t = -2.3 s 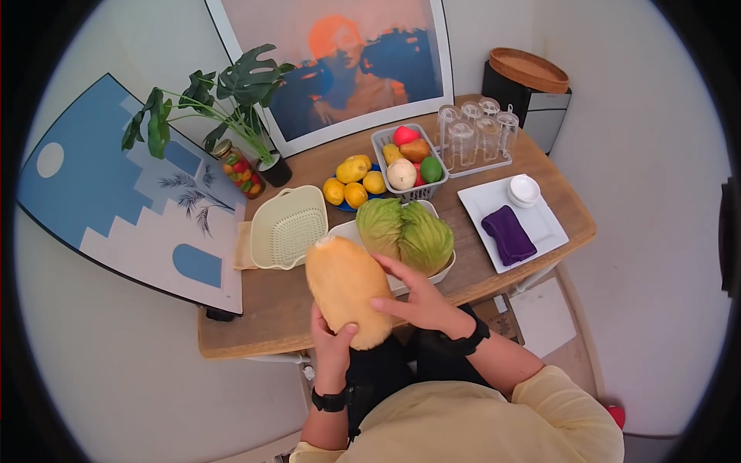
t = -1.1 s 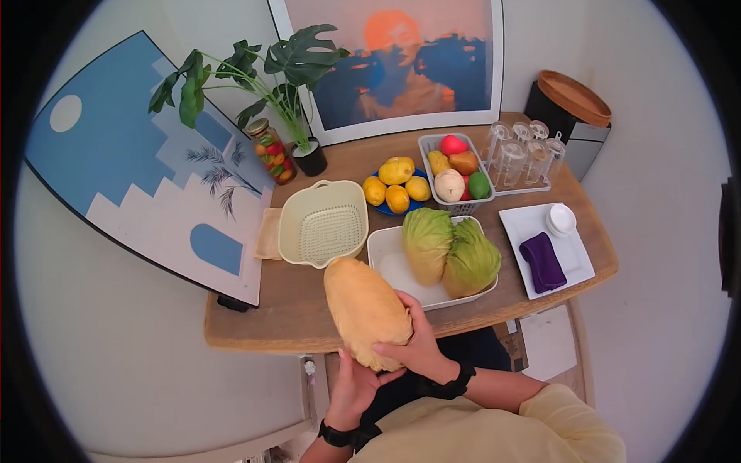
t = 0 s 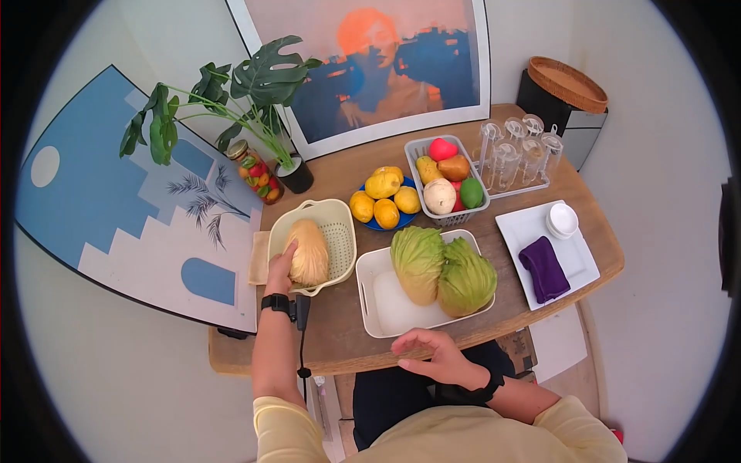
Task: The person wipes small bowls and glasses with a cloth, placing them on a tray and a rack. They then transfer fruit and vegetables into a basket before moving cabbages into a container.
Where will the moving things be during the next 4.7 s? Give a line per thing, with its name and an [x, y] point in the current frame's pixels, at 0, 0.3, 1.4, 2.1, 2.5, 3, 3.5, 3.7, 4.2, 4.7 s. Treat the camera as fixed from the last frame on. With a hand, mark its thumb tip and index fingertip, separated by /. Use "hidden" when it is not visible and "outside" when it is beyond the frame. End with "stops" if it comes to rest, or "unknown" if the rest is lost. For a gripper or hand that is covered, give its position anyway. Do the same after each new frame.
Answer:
green-tipped napa cabbage: [465, 279] [465, 279] [477, 268] [421, 327] [433, 331] [414, 320] [417, 341] [422, 338] [435, 337] [440, 321]
left hand: [295, 241]/[295, 251] [299, 243]/[284, 251] [411, 320]/[404, 306] [402, 332]/[417, 313] [417, 363]/[411, 325] [369, 335]/[370, 315] [394, 353]/[392, 321] [405, 338]/[399, 314] [439, 358]/[413, 314] [415, 351]/[392, 317]
right hand: [401, 364]/[396, 346] [413, 361]/[411, 347] [488, 292]/[507, 232] [434, 334]/[452, 280] [461, 334]/[481, 278] [447, 348]/[460, 299] [450, 323]/[442, 311] [436, 335]/[435, 316] [439, 332]/[444, 294] [474, 307]/[486, 280]

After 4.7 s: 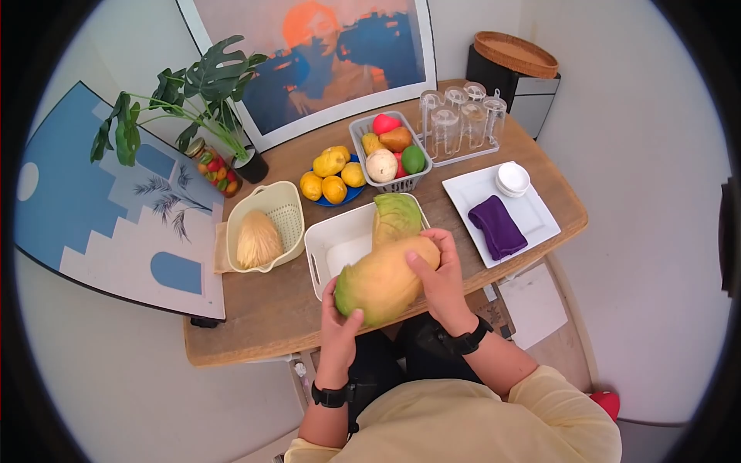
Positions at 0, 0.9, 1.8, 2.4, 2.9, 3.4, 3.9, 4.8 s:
green-tipped napa cabbage: [386, 280] [359, 279] [393, 308] [393, 286] [379, 292] [263, 232] [282, 212] [282, 217]
left hand: [356, 307]/[334, 277] [377, 315]/[327, 279] [363, 306]/[374, 291] [410, 336]/[370, 295] [367, 326]/[328, 291] [269, 236]/[232, 216] [291, 203]/[259, 191] [387, 228]/[358, 198]
right hand: [407, 255]/[418, 229] [378, 309]/[389, 253] [410, 265]/[395, 257] [423, 283]/[423, 244] [389, 302]/[399, 251] [388, 294]/[397, 237] [413, 274]/[413, 247] [426, 256]/[428, 238]

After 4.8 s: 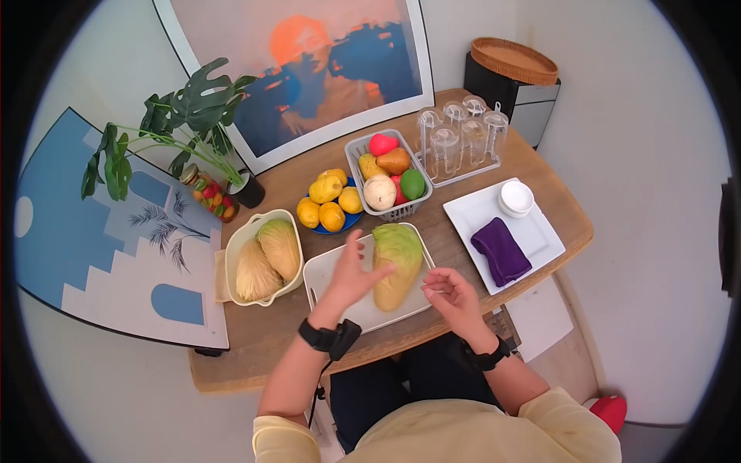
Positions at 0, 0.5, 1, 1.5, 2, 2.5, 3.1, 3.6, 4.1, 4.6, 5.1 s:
green-tipped napa cabbage: [396, 265] [385, 276] [377, 321] [370, 334] [360, 346] [386, 338] [385, 327] [363, 340] [386, 344] [378, 355] [230, 258]
left hand: [386, 264]/[356, 232] [363, 270]/[371, 252] [374, 352]/[359, 304] [330, 332]/[322, 306] [341, 334]/[324, 312] [378, 337]/[351, 313] [353, 335]/[346, 312] [350, 341]/[334, 315] [404, 360]/[361, 312] [394, 368]/[351, 314] [248, 247]/[211, 236]
right hand: [427, 294]/[429, 274] [408, 296]/[433, 249] [384, 314]/[408, 252] [395, 310]/[392, 279] [377, 340]/[379, 308] [388, 324]/[394, 285] [420, 299]/[425, 273] [377, 339]/[389, 290] [397, 336]/[389, 290] [389, 331]/[390, 294] [401, 311]/[401, 292]

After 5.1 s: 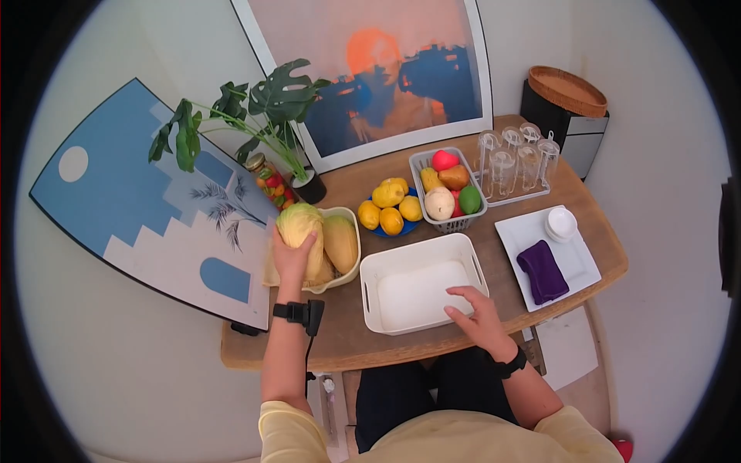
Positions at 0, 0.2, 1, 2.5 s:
white plastic tub with handles: [423, 284] [423, 284] [423, 284] [322, 325]
left hand: [314, 234]/[277, 219] [317, 230]/[280, 223] [287, 244]/[260, 246] [281, 342]/[281, 333]
right hand: [450, 308]/[452, 292] [449, 310]/[451, 294] [467, 302]/[471, 288] [437, 315]/[438, 290]

